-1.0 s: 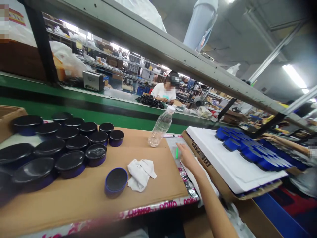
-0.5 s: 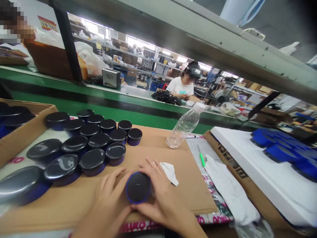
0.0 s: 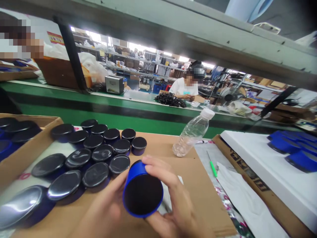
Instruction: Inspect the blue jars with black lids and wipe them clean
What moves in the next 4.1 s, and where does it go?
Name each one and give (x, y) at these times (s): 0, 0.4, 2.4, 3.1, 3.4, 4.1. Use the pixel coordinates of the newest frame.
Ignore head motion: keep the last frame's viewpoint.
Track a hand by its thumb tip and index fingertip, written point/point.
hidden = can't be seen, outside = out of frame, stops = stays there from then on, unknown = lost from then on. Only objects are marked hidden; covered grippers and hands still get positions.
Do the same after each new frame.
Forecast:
blue jar with black lid: (142, 190) (142, 165) (149, 140) (146, 119) (142, 115) (142, 115)
blue jar with black lid: (139, 145) (139, 145) (139, 145) (139, 145) (138, 147) (143, 153)
left hand: (115, 203)/(138, 171) (137, 179)/(142, 147) unknown
right hand: (143, 203)/(145, 169) (139, 178)/(145, 136) (157, 142)/(134, 154) (142, 122)/(146, 117) (139, 161)/(137, 139) (145, 159)/(142, 139)

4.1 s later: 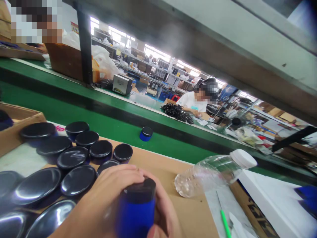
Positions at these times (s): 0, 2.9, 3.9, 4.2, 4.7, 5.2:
blue jar with black lid: (138, 208) (152, 216) (147, 208) (146, 217) (149, 219) (158, 221)
left hand: (138, 210)/(141, 181) (119, 199)/(139, 183) (132, 216)/(146, 181) (126, 223)/(148, 197) (133, 221)/(159, 195) (141, 230)/(164, 201)
right hand: outside/(140, 175) (160, 184)/(129, 189) (162, 179)/(147, 163) (138, 209)/(140, 183) (134, 220)/(140, 182) (160, 189)/(144, 182)

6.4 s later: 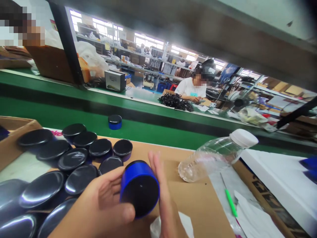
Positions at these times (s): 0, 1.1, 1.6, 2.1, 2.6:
blue jar with black lid: (140, 189) (146, 193) (146, 192) (147, 189) (148, 190)
left hand: (144, 208)/(145, 172) (136, 184)/(146, 169) (137, 186)/(145, 168) (138, 185)/(143, 167) (137, 190)/(145, 168)
right hand: (148, 188)/(152, 151) (133, 228)/(147, 166) (137, 220)/(146, 166) (148, 225)/(146, 166) (149, 225)/(147, 169)

